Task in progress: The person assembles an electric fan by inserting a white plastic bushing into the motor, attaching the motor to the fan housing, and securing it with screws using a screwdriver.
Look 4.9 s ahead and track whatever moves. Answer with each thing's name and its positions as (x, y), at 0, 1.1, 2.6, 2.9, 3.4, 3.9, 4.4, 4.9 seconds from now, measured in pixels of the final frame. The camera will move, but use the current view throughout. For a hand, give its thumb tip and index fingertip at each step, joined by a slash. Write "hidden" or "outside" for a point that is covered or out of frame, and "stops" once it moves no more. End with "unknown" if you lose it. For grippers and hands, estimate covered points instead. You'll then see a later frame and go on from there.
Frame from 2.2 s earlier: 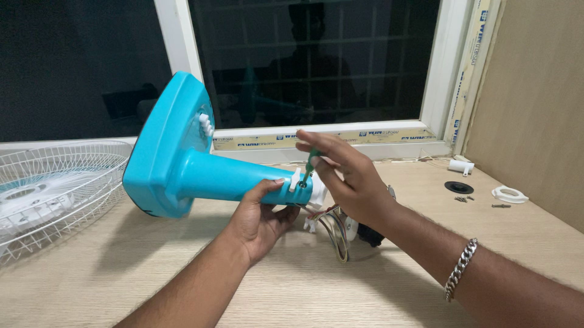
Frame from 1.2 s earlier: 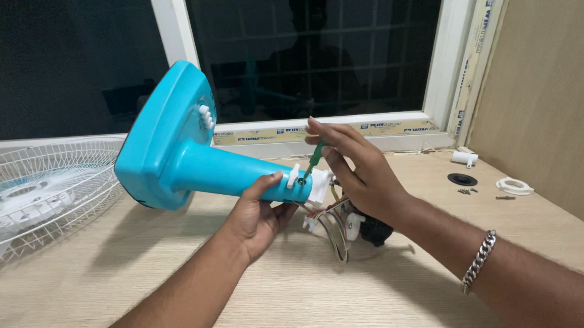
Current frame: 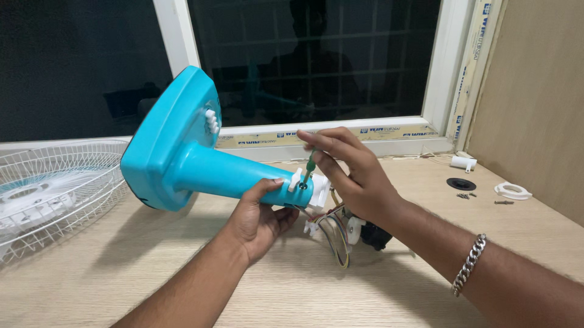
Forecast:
right hand: (315, 160)/(300, 136) (319, 166)/(316, 146) (314, 165)/(316, 135) (320, 165)/(305, 127) (319, 161)/(315, 141) (318, 159)/(323, 138) (323, 164)/(307, 130) (310, 156)/(300, 133)

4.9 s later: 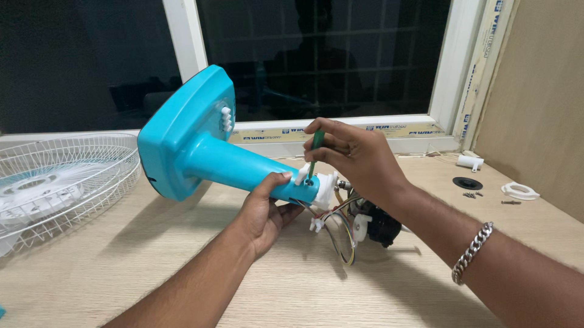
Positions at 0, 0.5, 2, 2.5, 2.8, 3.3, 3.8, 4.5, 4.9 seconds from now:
green-handled screwdriver: (315, 151) (316, 151) (312, 150) (316, 148) (320, 151) (316, 152) (322, 147) (334, 136) (439, 171)
right hand: (316, 152)/(306, 129) (315, 158)/(306, 123) (316, 153)/(312, 137) (316, 150)/(323, 119) (327, 150)/(310, 127) (320, 161)/(310, 148) (319, 157)/(318, 146) (334, 140)/(335, 115) (413, 169)/(416, 159)

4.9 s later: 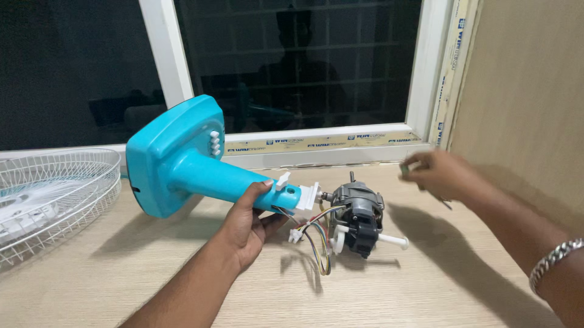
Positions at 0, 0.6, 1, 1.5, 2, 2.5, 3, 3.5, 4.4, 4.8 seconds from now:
turquoise fan stand with motor: (201, 175) (202, 183) (201, 190) (200, 190) (198, 192) (198, 191) (197, 189) (194, 185) (193, 179) (193, 179)
green-handled screwdriver: (422, 182) (428, 226) (428, 226) (428, 226) (428, 226) (428, 226) (428, 226) (428, 226) (428, 226) hidden
white plastic wing knob: (283, 180) (283, 180) (283, 180) (271, 186) (270, 186) (274, 186) (274, 187) (281, 191) stops
left hand: (267, 183)/(273, 187) (268, 185)/(274, 193) (265, 190)/(279, 199) (260, 187)/(280, 193) (246, 182)/(278, 197) (248, 185)/(274, 199) (251, 183)/(280, 194) (251, 185)/(273, 194) stops
right hand: (399, 179)/(402, 168) (391, 186)/(396, 182) (305, 184)/(292, 170) (270, 194)/(272, 179) (279, 196)/(296, 187) (288, 201)/(276, 190) (274, 196)/(279, 182) (278, 191)/(292, 186) (292, 205)/(285, 180) (278, 195)/(299, 189)

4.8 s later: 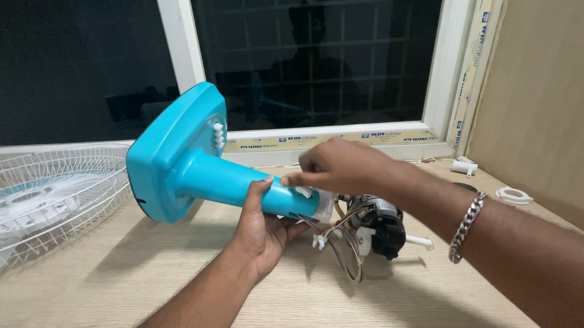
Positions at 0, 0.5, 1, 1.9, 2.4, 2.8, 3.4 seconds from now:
right hand: (292, 192)/(313, 186) (305, 201)/(300, 190) (291, 195)/(309, 184) (297, 205)/(296, 181) (294, 186)/(307, 181) (302, 196)/(303, 183) (289, 186)/(314, 189)

